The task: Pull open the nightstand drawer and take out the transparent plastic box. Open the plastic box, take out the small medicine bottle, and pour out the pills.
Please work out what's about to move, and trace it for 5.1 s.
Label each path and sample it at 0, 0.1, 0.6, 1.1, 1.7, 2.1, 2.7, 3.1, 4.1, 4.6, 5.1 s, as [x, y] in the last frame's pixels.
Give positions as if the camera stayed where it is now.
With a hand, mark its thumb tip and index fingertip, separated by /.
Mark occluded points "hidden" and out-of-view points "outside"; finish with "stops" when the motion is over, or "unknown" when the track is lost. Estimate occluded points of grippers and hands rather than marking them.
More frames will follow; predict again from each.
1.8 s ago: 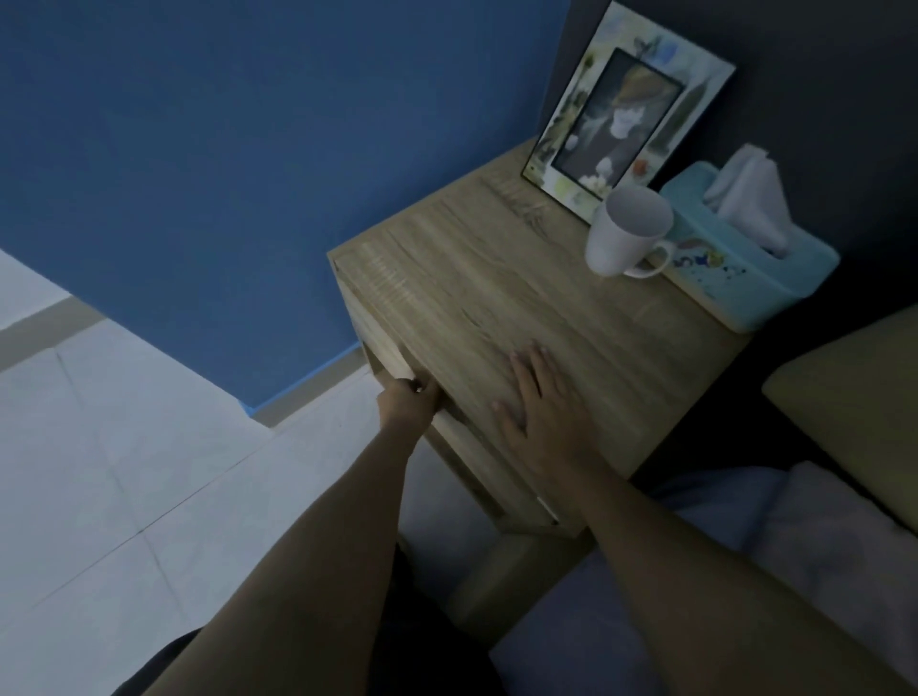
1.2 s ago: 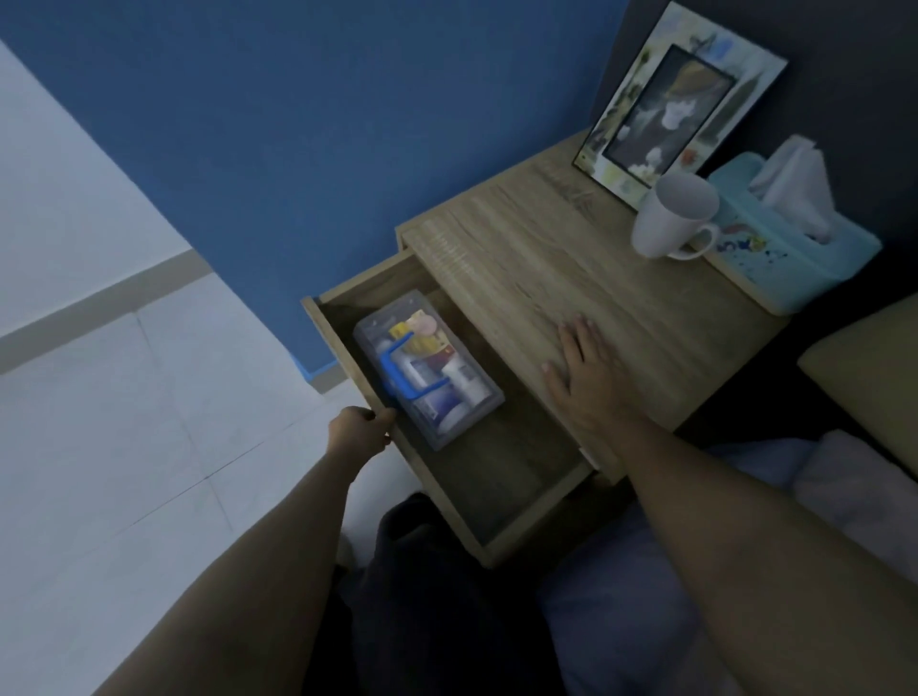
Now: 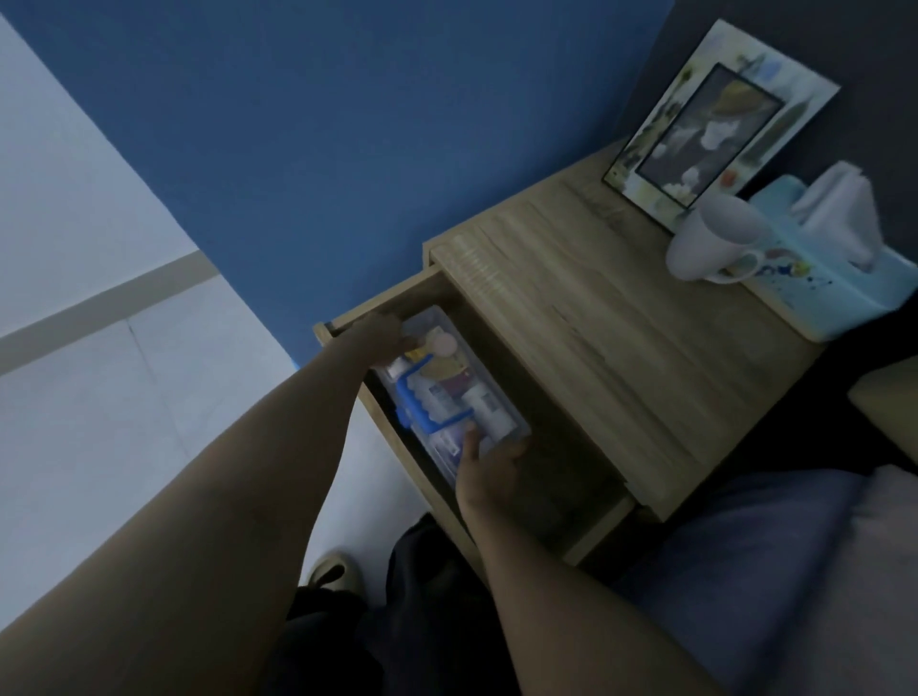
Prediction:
transparent plastic box with blue handle: [448, 392] [451, 390] [520, 283] [592, 246] [577, 250] [579, 247] [575, 248] [575, 247] [583, 240] stops
round pink jar cap: [443, 344] [443, 344] [443, 344] [443, 344] [443, 344] [443, 344] [443, 344] [443, 344] [443, 344] [443, 344] [560, 240]
left hand: [416, 333]/[388, 338] [420, 327]/[390, 332] [454, 201]/[410, 228] [523, 231]/[508, 233] [518, 252]/[484, 270] [575, 274]/[575, 301] [557, 305]/[558, 313] [505, 299]/[464, 258] [517, 291]/[501, 232] stops
right hand: [474, 423]/[528, 425] [474, 422]/[531, 422] [588, 294]/[621, 312] [659, 218]/[659, 248] [634, 233]/[660, 217] [618, 250]/[616, 213] [616, 250]/[614, 214] [598, 300]/[615, 211] [649, 142]/[660, 80] [608, 177]/[610, 129] [575, 230]/[553, 218]

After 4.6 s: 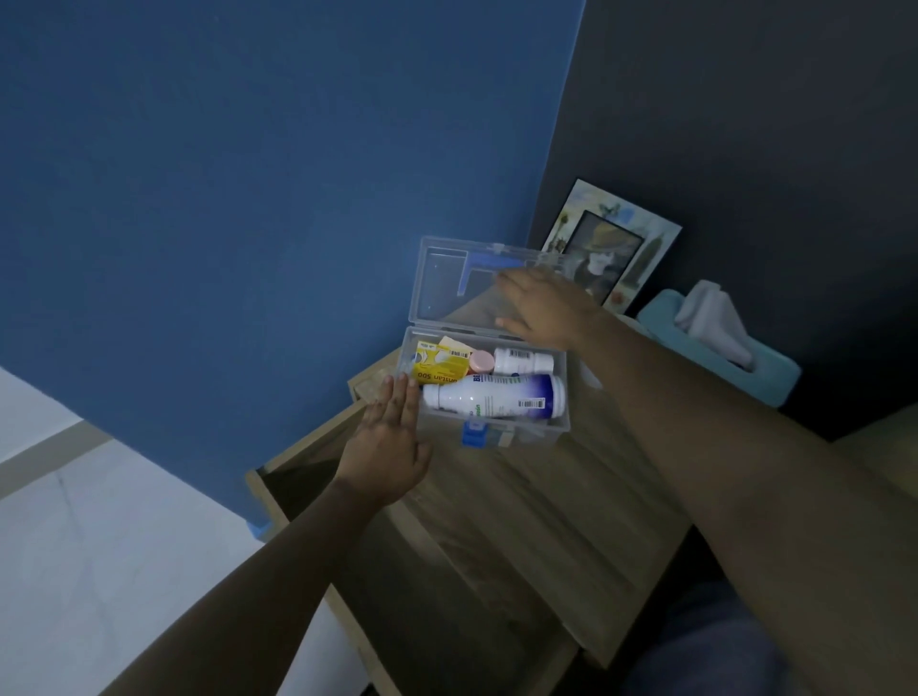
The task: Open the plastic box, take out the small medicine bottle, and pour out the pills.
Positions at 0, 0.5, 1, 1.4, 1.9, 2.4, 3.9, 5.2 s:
small clear pill jar: [482, 364] [479, 363] [470, 348] [500, 379] [576, 473] [604, 466] [624, 497] [670, 497]
round pink jar cap: [482, 360] [477, 361] [465, 344] [498, 374] [575, 472] [604, 460] [623, 497] [653, 478]
left hand: [429, 430]/[411, 373] [426, 428]/[410, 373] [426, 429]/[412, 374] [417, 399]/[414, 354] [561, 439]/[550, 419] [576, 437]/[562, 421] [586, 427]/[561, 414] [584, 409]/[581, 430]
right hand: [500, 316]/[498, 274] [483, 361]/[463, 349] [471, 357]/[461, 334] [489, 393]/[481, 345] [527, 470]/[583, 363] [554, 467]/[554, 421] [563, 461]/[575, 412] [593, 483]/[604, 443]

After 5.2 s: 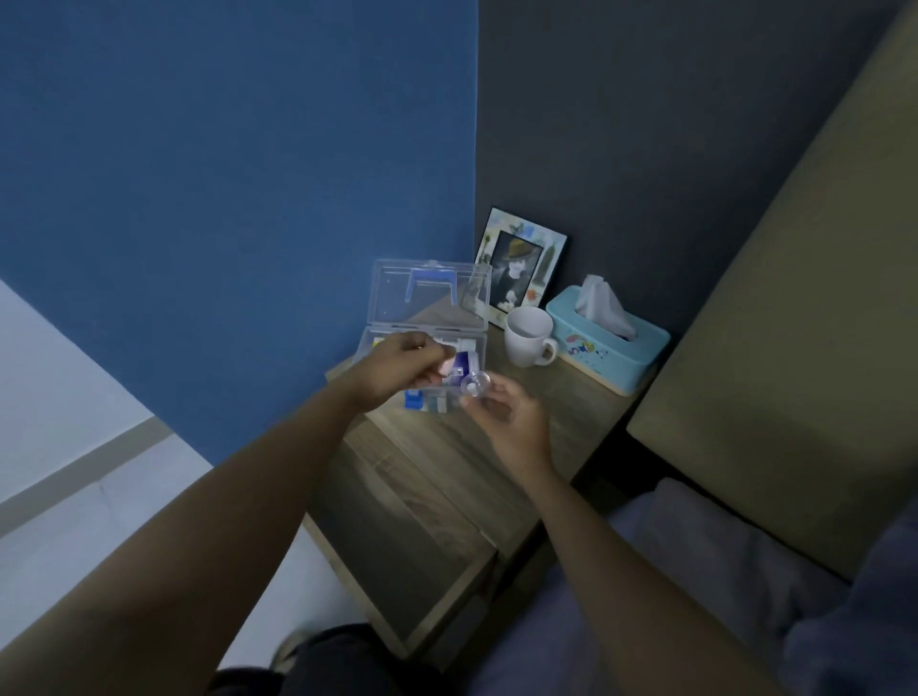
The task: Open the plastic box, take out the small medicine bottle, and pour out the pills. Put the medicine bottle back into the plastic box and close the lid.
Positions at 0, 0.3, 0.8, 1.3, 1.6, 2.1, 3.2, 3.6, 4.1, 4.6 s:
small clear pill jar: [475, 385] [501, 423] [497, 449] stops
round pink jar cap: [446, 364] [462, 429] [466, 442] stops
white mug: [528, 336] [528, 336] [528, 336] [528, 336] [528, 336] [528, 336] [532, 339] [517, 386] [513, 394] [505, 391]
left hand: [449, 351]/[446, 364] [461, 440]/[460, 429] [471, 452]/[462, 422] [475, 452]/[474, 431] [474, 451]/[472, 428] [452, 454]/[449, 422] [458, 467]/[453, 447] [452, 457]/[451, 423] [452, 459]/[450, 425] [443, 434]/[443, 394]
right hand: [462, 401]/[475, 379] [483, 443]/[499, 419] [488, 465]/[501, 448] [489, 470]/[504, 452] [488, 467]/[505, 449] [527, 402]/[537, 395] [566, 344]/[553, 345] [559, 403]/[548, 406] [555, 412]/[543, 414] [588, 398]/[585, 394]

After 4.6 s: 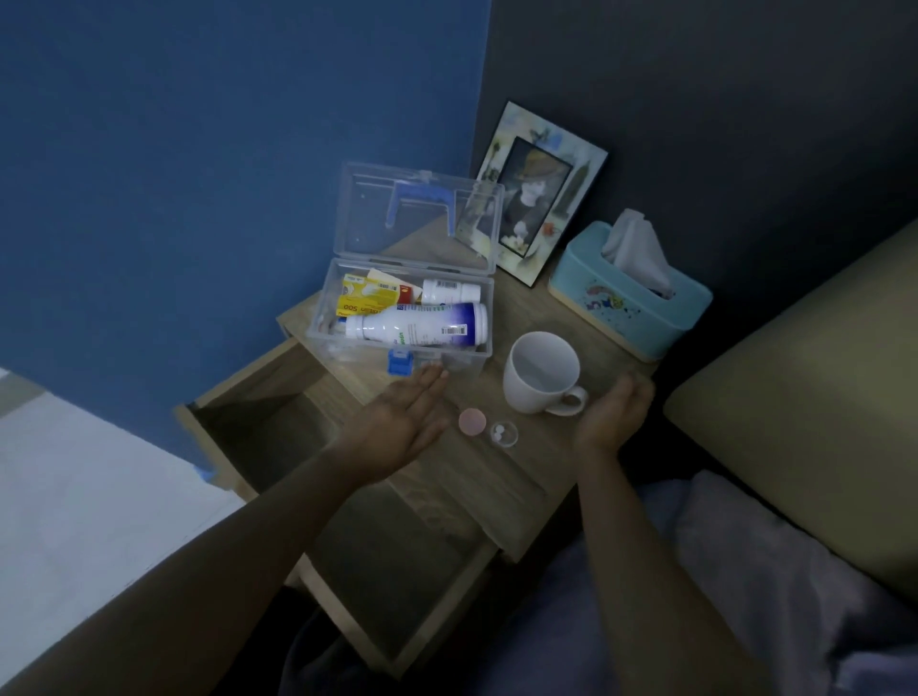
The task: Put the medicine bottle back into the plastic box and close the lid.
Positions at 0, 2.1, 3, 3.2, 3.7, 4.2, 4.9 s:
left hand: [444, 416]/[444, 363] [314, 322]/[332, 326] [307, 317]/[305, 327] [364, 370]/[372, 378] [391, 376]/[400, 365] [393, 359]/[396, 367] [395, 363]/[392, 378]
right hand: [627, 375]/[621, 368] [478, 331]/[435, 289] [464, 343]/[429, 294] [451, 349]/[423, 293] [431, 350]/[423, 298] [420, 341]/[422, 298] [403, 344]/[427, 291]

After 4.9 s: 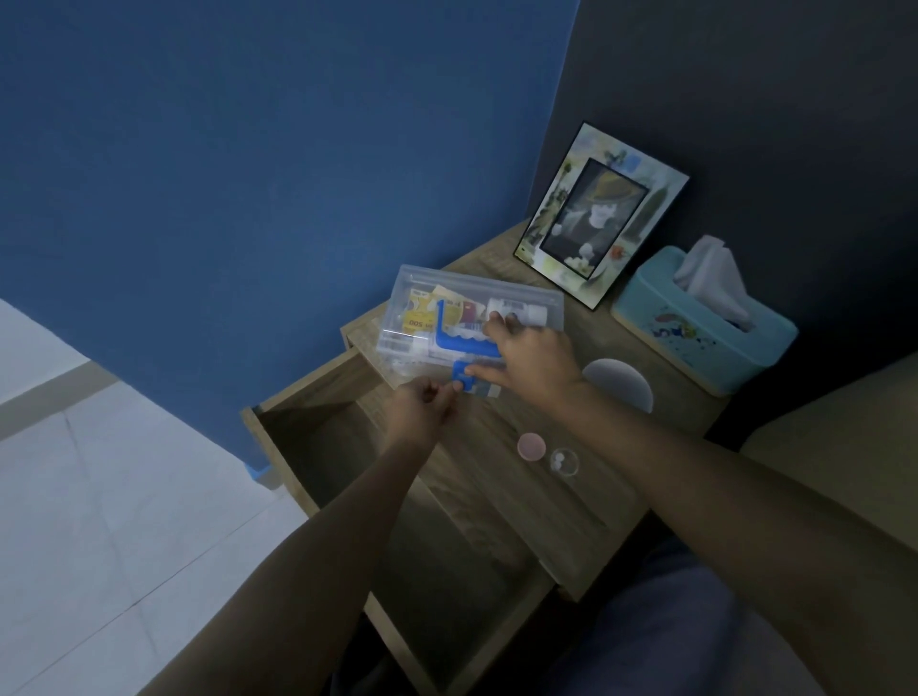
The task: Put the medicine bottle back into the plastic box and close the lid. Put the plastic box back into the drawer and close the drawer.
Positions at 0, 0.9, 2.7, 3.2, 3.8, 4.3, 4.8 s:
wooden nightstand drawer: [409, 517] [409, 517] [409, 517] [409, 517] [407, 503] [404, 514] [418, 486]
transparent plastic box with blue handle: [470, 329] [472, 325] [365, 472] [360, 469] [354, 464] stops
left hand: [459, 382]/[455, 396] [410, 298]/[398, 336] unknown
right hand: [469, 364]/[495, 311] [511, 301]/[558, 303] [385, 501]/[455, 488] unknown

